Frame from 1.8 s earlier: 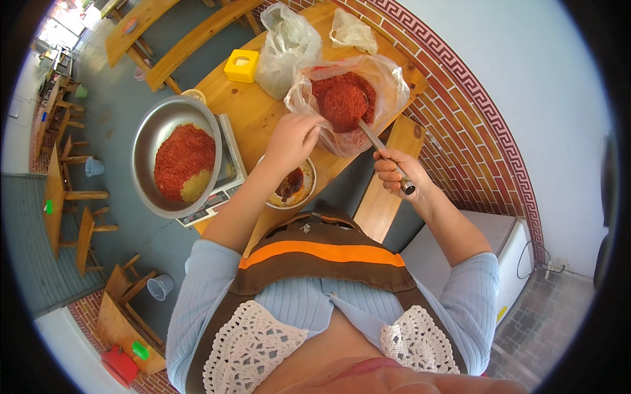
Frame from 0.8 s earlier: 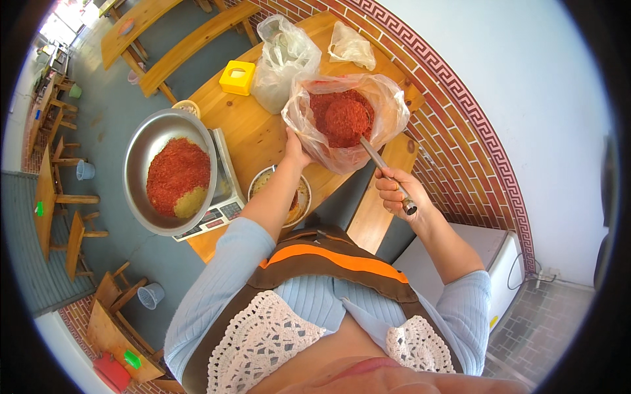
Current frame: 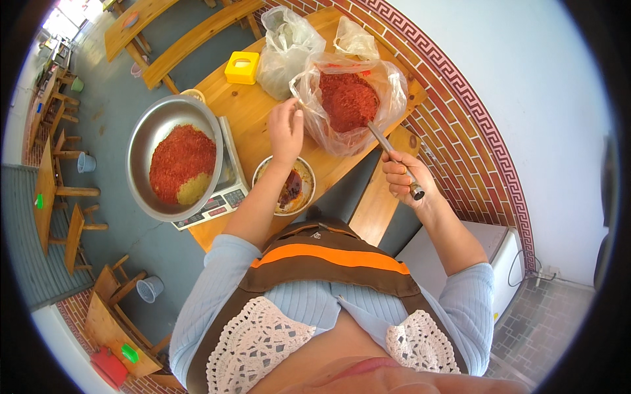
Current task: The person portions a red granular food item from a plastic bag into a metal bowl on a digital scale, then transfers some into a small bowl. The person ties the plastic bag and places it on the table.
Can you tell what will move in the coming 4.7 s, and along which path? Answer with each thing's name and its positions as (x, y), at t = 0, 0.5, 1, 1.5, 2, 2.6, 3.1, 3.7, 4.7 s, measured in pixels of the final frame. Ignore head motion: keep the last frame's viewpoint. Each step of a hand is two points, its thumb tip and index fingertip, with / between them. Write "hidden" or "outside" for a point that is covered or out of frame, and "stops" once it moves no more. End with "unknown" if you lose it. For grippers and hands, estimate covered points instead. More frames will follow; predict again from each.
long-handled metal ladle: (381, 139) (381, 143) (384, 170) (327, 223) (311, 226) (311, 225) (312, 222) (315, 221) (326, 215)
left hand: (299, 112)/(296, 102) (308, 120)/(307, 107) (257, 179)/(259, 169) (244, 221)/(245, 208) (241, 229)/(243, 217) (277, 147)/(280, 142) (289, 147)/(288, 148) (263, 151)/(262, 150) (262, 152)/(258, 148)
right hand: (395, 150)/(390, 158) (396, 154)/(392, 162) (412, 193)/(403, 202) (350, 244)/(342, 249) (317, 247)/(322, 252) (314, 251)/(317, 254) (315, 253)/(317, 258) (316, 251)/(321, 253) (330, 256)/(331, 255)

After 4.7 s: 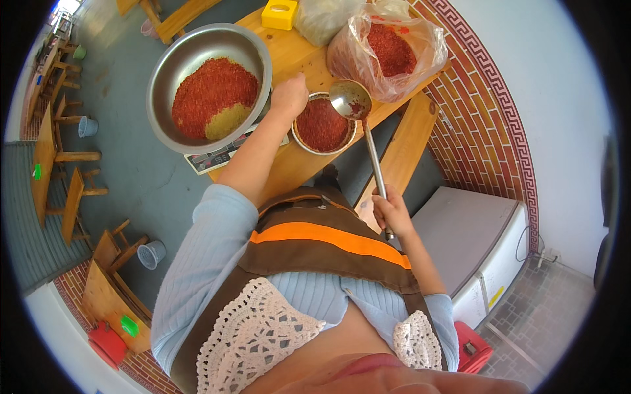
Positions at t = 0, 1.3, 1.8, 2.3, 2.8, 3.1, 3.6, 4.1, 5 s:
long-handled metal ladle: (372, 153) (395, 80) (408, 82) (428, 99) (377, 152) (366, 162) (367, 155) (361, 157) (372, 157)
left hand: (303, 89)/(299, 85) (330, 93)/(329, 76) (328, 100)/(329, 86) (315, 116)/(318, 103) (295, 133)/(298, 118) (288, 135)/(291, 121) (289, 137)/(293, 124) (289, 136)/(293, 125) (286, 140)/(290, 131)
right hand: (375, 196)/(374, 195) (399, 92)/(397, 96) (412, 101)/(406, 103) (438, 133)/(431, 133) (394, 189)/(388, 192) (370, 195)/(372, 198) (371, 188)/(375, 190) (368, 191)/(372, 194) (380, 191)/(379, 195)

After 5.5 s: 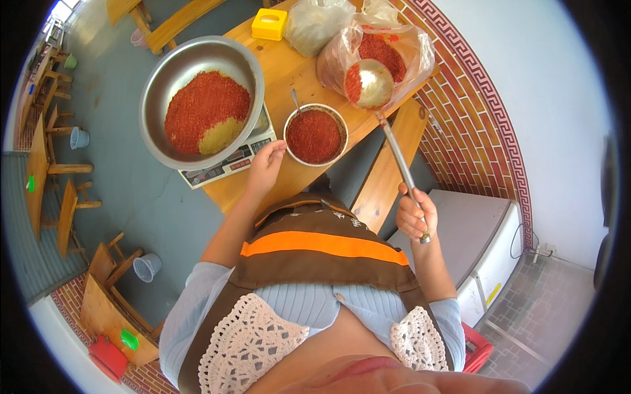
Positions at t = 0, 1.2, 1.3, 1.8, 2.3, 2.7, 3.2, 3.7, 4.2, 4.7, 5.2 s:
long-handled metal ladle: (393, 145) (307, 81) (232, 98) (211, 121) (221, 124) stops
clear plastic bag of red chili flakes: (376, 64) (376, 64) (376, 64) (376, 64) (376, 64) (383, 62) (396, 60) (414, 46) (391, 50) (383, 61) (381, 58)
left hand: (280, 152)/(284, 143) (273, 161)/(276, 151) (270, 168)/(274, 159) (251, 186)/(255, 178) (303, 138)/(304, 125) (351, 42)/(348, 47) (370, 39)/(373, 44) (412, 30)/(411, 37) (413, 48)/(404, 31) (378, 31)/(389, 44) (405, 42)/(396, 32)
right hand: (417, 188)/(406, 189) (335, 131)/(336, 126) (284, 138)/(286, 124) (244, 143)/(245, 130) (382, 55)/(386, 42) (430, 52)/(432, 49) (453, 31)/(450, 35) (442, 14)/(441, 14) (418, 43)/(416, 38) (405, 38)/(404, 37) (390, 47)/(379, 43)

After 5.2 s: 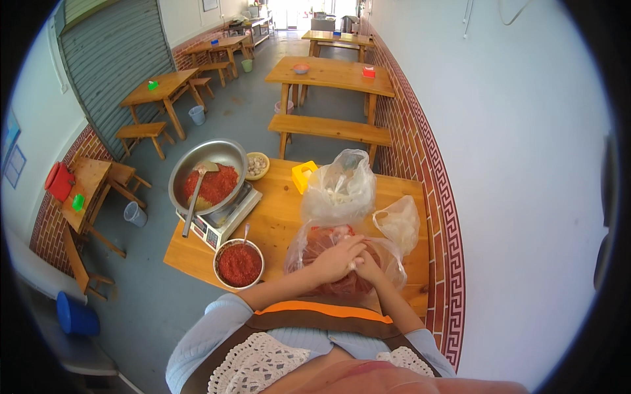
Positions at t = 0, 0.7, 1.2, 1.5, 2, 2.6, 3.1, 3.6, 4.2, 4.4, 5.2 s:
left hand: (358, 258)/(361, 244) (330, 270)/(327, 281) (335, 263)/(339, 269) (335, 241)/(338, 253) (335, 255)/(332, 269) (337, 267)/(331, 282) (339, 272)/(338, 274) (343, 273)/(347, 270) (338, 275)/(341, 273) (340, 272)/(338, 271) (337, 269)/(337, 266)
right hand: (348, 255)/(346, 246) (351, 237)/(348, 248) (354, 231)/(353, 247) (351, 230)/(351, 246) (352, 232)/(355, 241) (349, 243)/(353, 252) (352, 257)/(355, 264) (322, 270)/(325, 267) (342, 276)/(341, 269) (340, 275)/(340, 272) (338, 274)/(339, 275)

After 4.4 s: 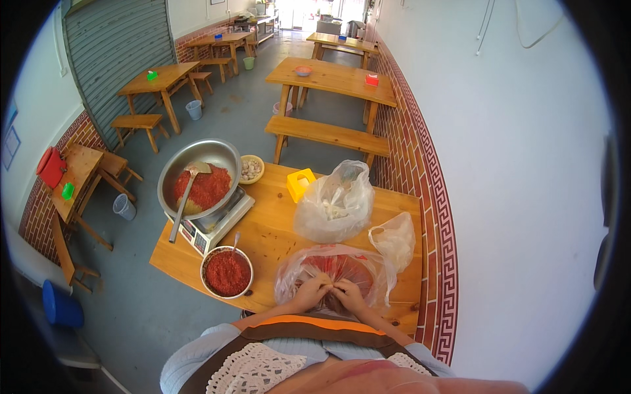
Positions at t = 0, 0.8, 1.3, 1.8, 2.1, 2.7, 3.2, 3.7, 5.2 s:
left hand: (331, 288)/(330, 286) (329, 285)/(329, 282) (328, 291)/(325, 290) (323, 294)/(323, 291) (290, 271)/(289, 255) (299, 296)/(304, 290) (304, 292)/(301, 296) (329, 281)/(333, 272) (332, 277)/(339, 264)
right hand: (332, 290)/(331, 287) (329, 289)/(330, 290) (337, 281)/(341, 280) (350, 278)/(353, 273) (383, 279)/(393, 264) (400, 282)/(391, 280) (389, 277)/(381, 268) (362, 288)/(361, 283) (347, 269)/(346, 267)

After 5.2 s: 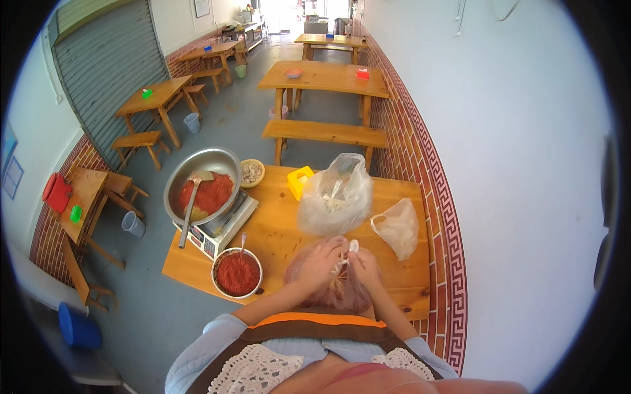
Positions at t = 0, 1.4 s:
left hand: (337, 267)/(343, 254) (339, 291)/(344, 291)
right hand: (351, 258)/(351, 257) (360, 235)/(363, 246)

